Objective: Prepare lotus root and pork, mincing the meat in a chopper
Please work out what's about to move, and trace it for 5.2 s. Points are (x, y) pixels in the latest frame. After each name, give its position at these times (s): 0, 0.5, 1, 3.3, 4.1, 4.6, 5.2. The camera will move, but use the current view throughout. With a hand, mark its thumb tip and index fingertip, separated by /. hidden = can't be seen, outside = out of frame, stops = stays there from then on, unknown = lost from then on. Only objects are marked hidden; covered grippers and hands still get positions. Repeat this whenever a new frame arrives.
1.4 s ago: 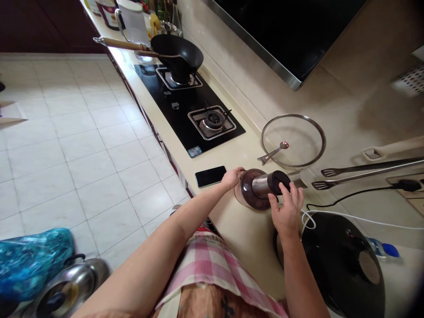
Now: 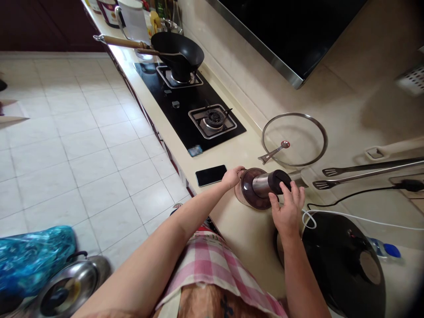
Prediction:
steel chopper motor unit with black top: (272, 183) (272, 183) (273, 184) (316, 179) (337, 195) (346, 202) (345, 205)
translucent brown chopper lid: (254, 189) (254, 189) (255, 190) (266, 187) (274, 172) (269, 170) (273, 186)
left hand: (243, 171)/(245, 170) (244, 171)/(245, 169) (244, 171)/(246, 170) (252, 170)/(245, 171) (245, 158)/(248, 158) (242, 159)/(243, 160) (252, 171)/(245, 171)
right hand: (270, 194)/(280, 183) (271, 194)/(280, 183) (278, 194)/(284, 185) (309, 180)/(343, 171) (331, 193)/(378, 198) (346, 202)/(400, 214) (348, 208)/(402, 221)

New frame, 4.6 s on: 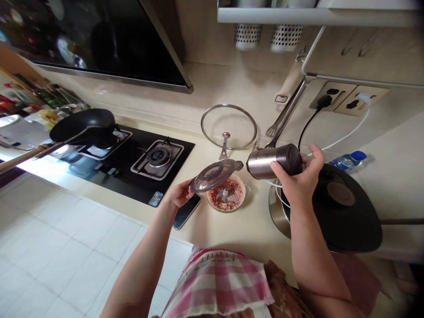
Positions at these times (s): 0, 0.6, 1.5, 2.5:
steel chopper motor unit with black top: (274, 163) (275, 166) (253, 168) (249, 175)
translucent brown chopper lid: (215, 175) (224, 187) (226, 191) (224, 191)
left hand: (192, 179)/(193, 180) (203, 185)/(201, 188) (208, 184)/(207, 187) (189, 200)/(189, 202)
right hand: (272, 165)/(311, 144) (276, 168)/(317, 149) (249, 168)/(261, 153) (242, 171)/(254, 158)

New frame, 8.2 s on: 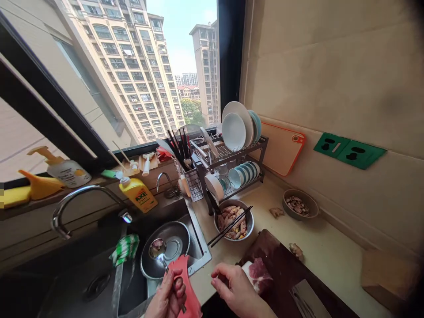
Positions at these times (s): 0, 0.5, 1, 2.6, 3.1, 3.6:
metal spoon: (161, 256) outside hidden hidden hidden hidden
left hand: (177, 270)/(180, 273) outside unknown
right hand: (213, 282)/(211, 283) outside unknown

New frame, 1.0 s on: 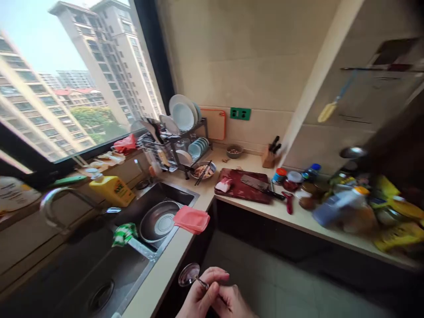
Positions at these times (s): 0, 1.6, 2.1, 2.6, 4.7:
metal spoon: (195, 278) hidden hidden hidden outside

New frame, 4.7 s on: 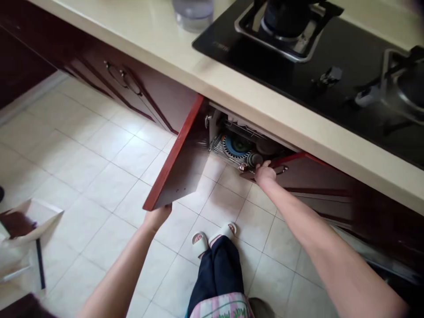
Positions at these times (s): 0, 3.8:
metal spoon: (250, 174) (387, 300)
dark red cabinet door: (180, 159) (252, 154)
dark red cabinet door: (301, 177) (419, 275)
left hand: (171, 201)/(171, 199) (306, 241)/(281, 219)
right hand: (261, 166)/(257, 169) outside

